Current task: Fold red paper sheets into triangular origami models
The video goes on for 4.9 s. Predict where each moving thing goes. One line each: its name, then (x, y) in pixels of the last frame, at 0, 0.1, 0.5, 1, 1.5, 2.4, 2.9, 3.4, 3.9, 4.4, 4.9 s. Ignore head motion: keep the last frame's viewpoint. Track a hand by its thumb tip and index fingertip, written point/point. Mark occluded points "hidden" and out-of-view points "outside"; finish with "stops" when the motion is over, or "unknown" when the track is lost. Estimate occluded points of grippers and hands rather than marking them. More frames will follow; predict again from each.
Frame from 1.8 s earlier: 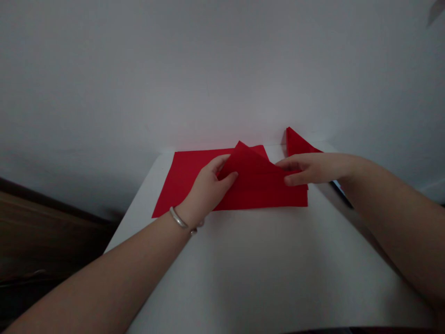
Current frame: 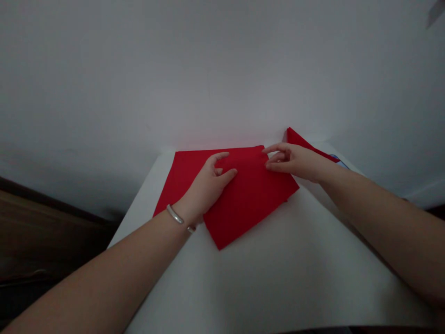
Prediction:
partly folded red paper: (247, 197) (249, 200) (254, 195) (255, 191) (256, 197) (262, 191) (262, 189) (255, 191) (254, 188) stops
left hand: (238, 169)/(230, 154) (239, 170)/(234, 155) (237, 184)/(230, 157) (230, 179)/(238, 172) (234, 183)/(240, 172) (255, 219)/(258, 185) (251, 207)/(255, 189) (252, 202)/(254, 189) (245, 195)/(237, 201) (244, 191)/(238, 197) (244, 195)/(234, 196)
right hand: (264, 167)/(261, 156) (264, 177)/(258, 167) (268, 179)/(270, 177) (272, 183)/(279, 183) (273, 185)/(280, 183) (275, 180)/(271, 173) (276, 182)/(274, 178) (268, 214)/(254, 193) (270, 190)/(268, 194) (264, 194)/(263, 194) (264, 191)/(270, 193)

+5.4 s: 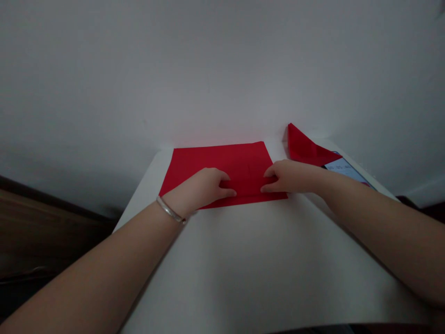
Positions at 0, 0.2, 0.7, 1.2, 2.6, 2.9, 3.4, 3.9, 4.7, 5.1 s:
left hand: (236, 193)/(223, 195) (235, 193)/(222, 194) (228, 194)/(221, 192) (227, 197)/(213, 196) (239, 206)/(250, 189) (246, 210)/(253, 189) (247, 212)/(255, 189) (254, 214)/(255, 188) (260, 218)/(260, 193) (260, 216)/(263, 193)
right hand: (261, 191)/(273, 191) (261, 192)/(273, 191) (263, 191)/(274, 191) (263, 192)/(271, 190) (261, 189)/(272, 189) (260, 189)/(272, 189) (260, 188)/(271, 187) (259, 187)/(271, 186) (277, 190)/(277, 182) (282, 193)/(281, 185)

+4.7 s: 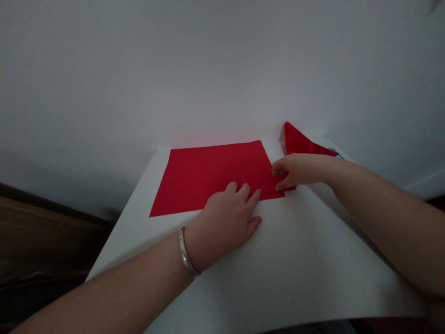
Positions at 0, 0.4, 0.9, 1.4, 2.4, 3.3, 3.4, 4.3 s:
partly folded red paper: (254, 182) (254, 182) (255, 184) (255, 183) (242, 183) (246, 181) (246, 182) (244, 187)
left hand: (261, 216)/(261, 192) (262, 215)/(263, 191) (262, 216)/(263, 192) (263, 215)/(266, 192) (235, 209)/(224, 212) (262, 224)/(242, 189) (259, 224)/(239, 189) (239, 214)/(212, 202)
right hand: (277, 189)/(277, 181) (282, 191)/(281, 183) (289, 192)/(295, 189) (286, 178)/(285, 176) (248, 188)/(270, 187) (251, 189)/(272, 184) (254, 189)/(275, 184) (293, 189)/(299, 190)

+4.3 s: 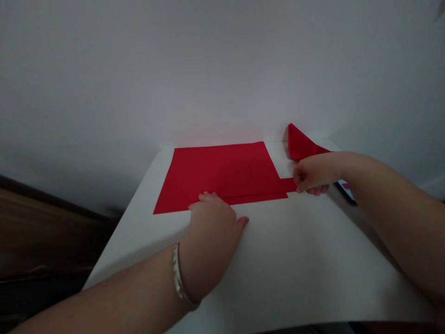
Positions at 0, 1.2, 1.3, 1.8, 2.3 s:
partly folded red paper: (249, 186) (253, 173) (256, 173) (261, 183) (256, 182)
left hand: (244, 215)/(216, 201) (241, 183)/(240, 177) (250, 180)/(245, 179) (258, 199)/(252, 167) (240, 187)/(246, 169)
right hand: (299, 190)/(306, 191) (273, 171)/(270, 169) (274, 168)/(272, 168) (270, 169)/(273, 170) (279, 158)/(266, 165)

